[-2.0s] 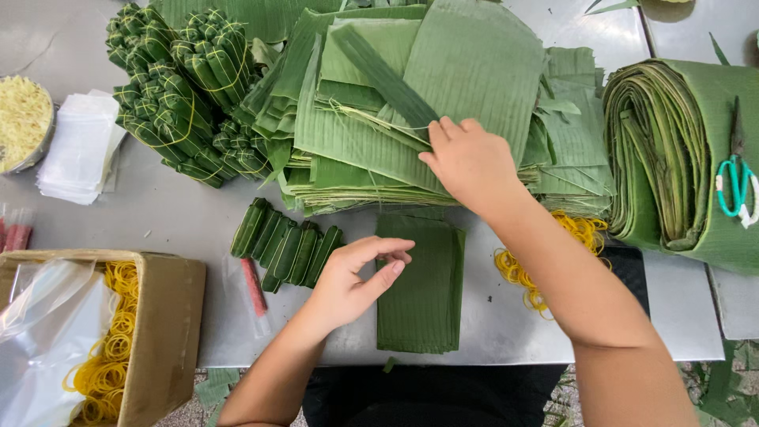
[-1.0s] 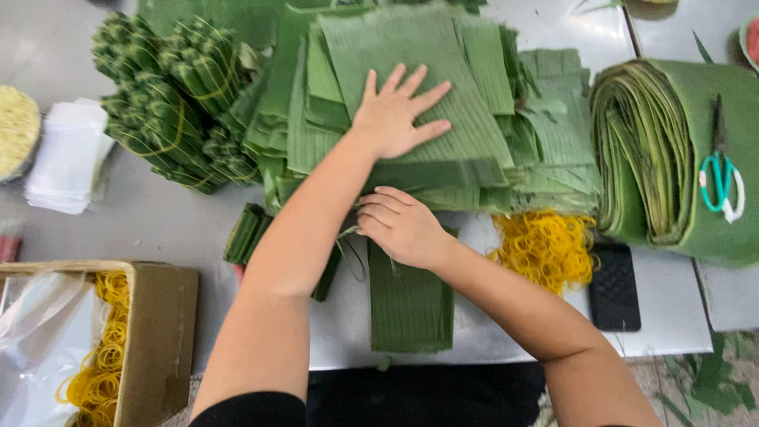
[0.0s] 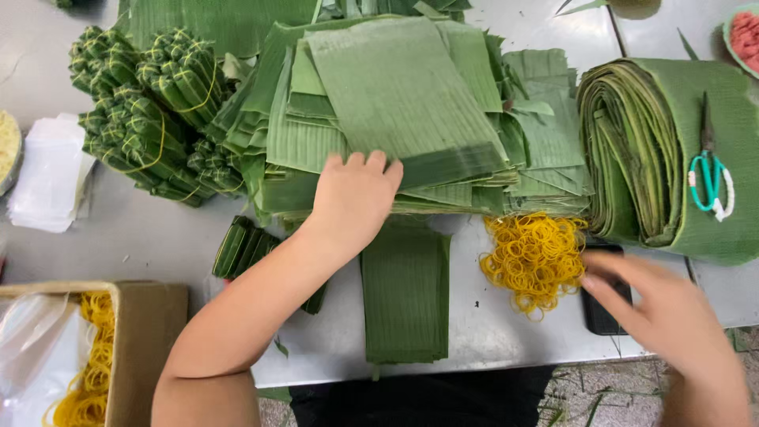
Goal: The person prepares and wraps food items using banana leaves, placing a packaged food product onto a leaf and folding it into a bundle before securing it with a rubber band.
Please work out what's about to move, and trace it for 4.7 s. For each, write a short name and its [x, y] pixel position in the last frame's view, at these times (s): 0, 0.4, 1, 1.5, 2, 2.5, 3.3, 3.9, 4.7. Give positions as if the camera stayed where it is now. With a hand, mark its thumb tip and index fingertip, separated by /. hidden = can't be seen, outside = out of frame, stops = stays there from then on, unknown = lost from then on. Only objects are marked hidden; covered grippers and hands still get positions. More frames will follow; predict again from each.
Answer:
narrow dark banana leaf strip: [391, 176] [300, 172] [273, 195] [308, 195] [285, 204] [268, 183] [257, 242] [322, 290] [370, 271]
large pale banana leaf sheet: [401, 93] [401, 93] [401, 93] [406, 96] [479, 84] [372, 184] [445, 161] [561, 125] [561, 125]
torn banana leaf piece: hidden hidden hidden hidden hidden hidden [307, 187] [187, 167] [417, 339]
large dark banana leaf sheet: hidden hidden hidden hidden [390, 118] [426, 107] stops
left hand: [386, 205]/[391, 159] [355, 225]/[347, 194] [322, 213]/[338, 186] [338, 236]/[355, 217] [327, 229]/[345, 211] [342, 224]/[343, 207] [290, 252]/[292, 244] [297, 258]/[317, 214] [433, 313]/[442, 305]
right hand: [593, 287]/[596, 255] [455, 199]/[442, 165] [412, 185]/[414, 150] [402, 189]/[404, 153] [550, 126]/[539, 128] [434, 293]/[428, 307] [509, 238]/[499, 248] [591, 198]/[643, 177] [423, 298]/[436, 288]

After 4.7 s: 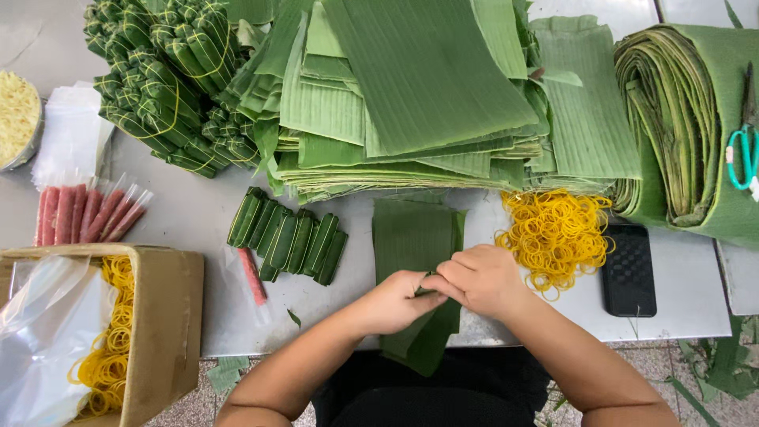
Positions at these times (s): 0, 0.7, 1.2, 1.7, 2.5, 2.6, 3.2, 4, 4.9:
narrow dark banana leaf strip: [380, 256] [406, 245] [403, 249] [400, 250] [410, 242] stops
torn banana leaf piece: [425, 326] [433, 231] [432, 234] [430, 235] [437, 232] stops
pink sausage in plastic sleeve: [251, 275] [247, 259] [245, 254] [246, 263] [404, 259] [413, 264] [411, 273] stops
left hand: [441, 301]/[451, 294] [255, 271]/[244, 280] [284, 267]/[261, 254] [252, 273]/[240, 276] [398, 264]/[407, 254] [390, 266]/[398, 254] [390, 270]/[393, 256] [401, 269]/[404, 268] [382, 275]/[387, 282]
right hand: [432, 286]/[445, 276] [417, 296]/[396, 276] [419, 304]/[397, 276] [417, 305]/[394, 276] [426, 278]/[414, 269] [437, 268]/[420, 275] [437, 285]/[430, 276] [434, 291]/[423, 263] [442, 281]/[440, 291]

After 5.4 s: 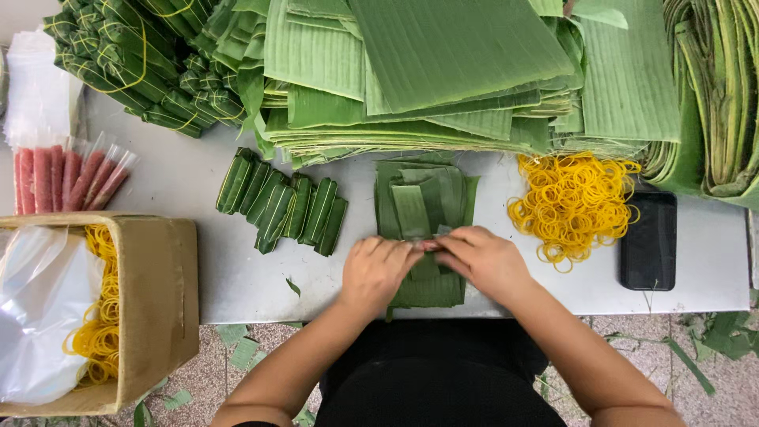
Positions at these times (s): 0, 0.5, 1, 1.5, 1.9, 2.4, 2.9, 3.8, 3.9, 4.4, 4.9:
narrow dark banana leaf strip: [412, 216] [413, 209] [415, 209] [414, 206] [412, 203] [403, 241] hidden hidden hidden hidden hidden
torn banana leaf piece: [441, 202] [443, 194] [447, 193] [443, 192] [438, 183] [429, 226] hidden hidden hidden hidden hidden
dark banana leaf wrapper: [427, 291] [427, 291] [427, 291] [427, 291] [427, 291] [426, 273] [420, 232] [412, 201] [413, 193] [413, 242] [437, 237]
left hand: [422, 259]/[410, 244] [416, 244]/[420, 232] [422, 255]/[421, 239] [420, 249]/[421, 235] [404, 282]/[413, 265] [402, 291]/[415, 272] [414, 242]/[412, 223] [405, 219]/[403, 194] [406, 215]/[405, 183] [425, 246]/[428, 210] [429, 254]/[431, 193]
right hand: [440, 260]/[440, 240] [439, 254]/[438, 237] [440, 256]/[438, 236] [436, 246]/[432, 224] [436, 222]/[428, 199] [431, 296]/[425, 246] [424, 262]/[420, 237] [432, 224]/[420, 200] [429, 214]/[425, 187] [437, 232]/[424, 198] [425, 272]/[432, 209]

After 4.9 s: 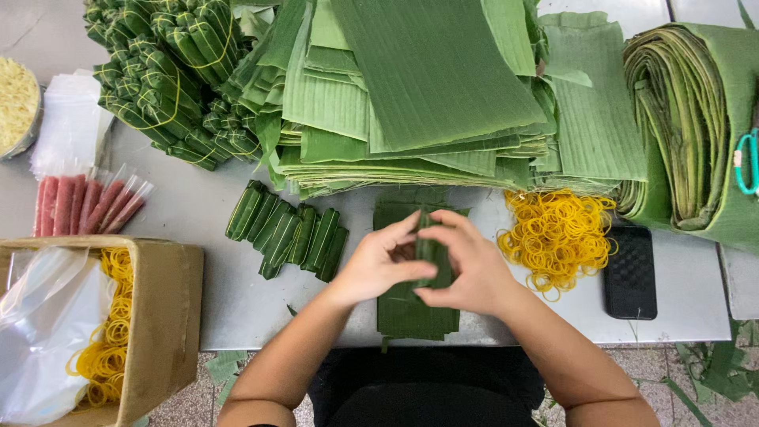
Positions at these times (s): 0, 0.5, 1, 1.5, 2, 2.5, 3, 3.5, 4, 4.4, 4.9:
dark banana leaf wrapper: [432, 253] [437, 272] [436, 281] [452, 269] [453, 263] [433, 267] [425, 284] [385, 256] [369, 268] [366, 247] [265, 285]
yellow rubber band: hidden hidden hidden hidden hidden [577, 234] [456, 240] [397, 248] [420, 247] [384, 241] [308, 272]
left hand: [424, 275]/[425, 220] [435, 275]/[441, 236] [420, 265]/[460, 272] [427, 301]/[452, 242] [450, 307]/[443, 230] [443, 309]/[444, 227] [437, 325]/[438, 239] [394, 272]/[411, 221] [415, 278]/[374, 233] [406, 278]/[378, 207] [307, 311]/[306, 239]
right hand: [421, 291]/[426, 232] [440, 284]/[427, 250] [432, 273]/[434, 260] [460, 251]/[446, 244] [504, 226]/[505, 211] [560, 216]/[562, 214] [477, 226]/[468, 237] [397, 295]/[396, 279] [418, 248]/[417, 206] [399, 281]/[392, 247] [374, 253]/[367, 257]

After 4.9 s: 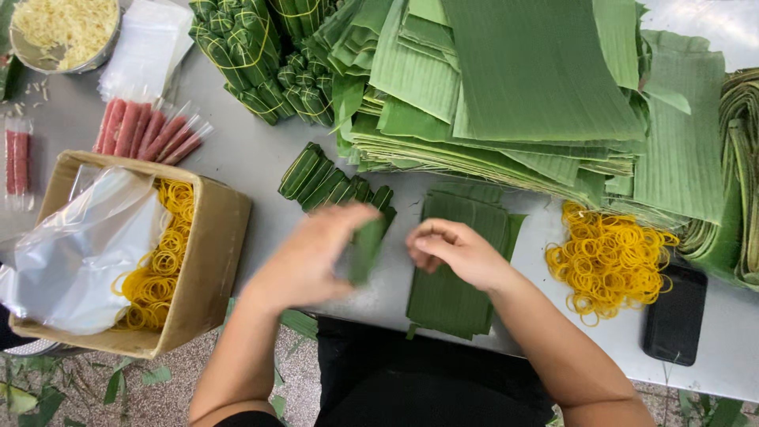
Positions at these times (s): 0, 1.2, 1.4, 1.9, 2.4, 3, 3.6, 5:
bunch of banana leaf parcels: [332, 190] [400, 242] [447, 253] [474, 258] [454, 239] [446, 250] [300, 341] [295, 332]
left hand: [356, 284]/[373, 213] [420, 290]/[342, 206] [452, 306]/[399, 202] [484, 322]/[441, 211] [457, 297]/[422, 190] [434, 300]/[442, 212] [349, 355]/[265, 339] [334, 353]/[269, 318]
right hand: [423, 242]/[412, 245] [410, 298]/[420, 197] [451, 300]/[484, 203] [460, 310]/[514, 223] [445, 293]/[495, 199] [445, 295]/[470, 210] [344, 332]/[263, 299] [607, 245]/[611, 231]

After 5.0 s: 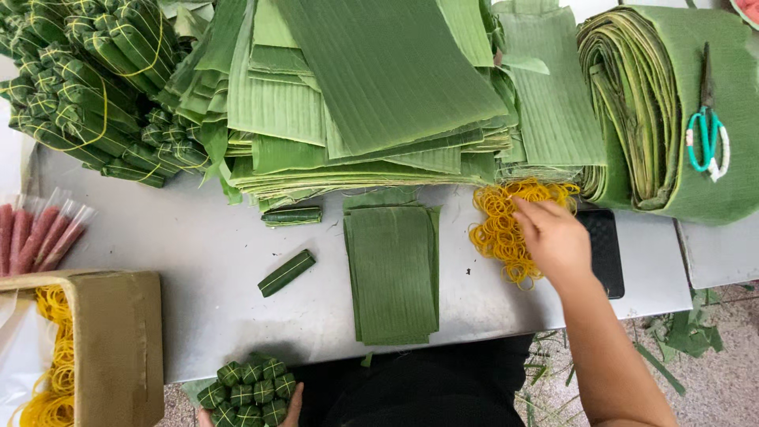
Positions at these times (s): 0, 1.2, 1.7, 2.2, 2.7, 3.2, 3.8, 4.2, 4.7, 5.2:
bunch of banana leaf parcels: [248, 394] [246, 363] [251, 400] [242, 394] [235, 388] [231, 381] [383, 254] [357, 263] [107, 161] [125, 102]
yellow rubber band: [514, 202] hidden hidden [296, 385] outside [259, 389] [217, 301] [186, 235] [142, 142] [152, 105]
left hand: [298, 400]/[215, 389] [225, 374]/[208, 385] [297, 381]/[206, 391] [288, 381]/[196, 406] [281, 382]/[193, 397] [294, 368]/[185, 394] [397, 288]/[343, 228] [394, 298]/[316, 255] [173, 179]/[23, 199] [181, 156]/[112, 136]
right hand: [517, 215]/[517, 201] outside [219, 396]/[218, 391] [301, 355]/[281, 358] outside/[269, 377] [295, 381]/[266, 340] [418, 268]/[413, 239] [394, 297]/[387, 253] [452, 266]/[428, 263] [487, 215]/[487, 202]

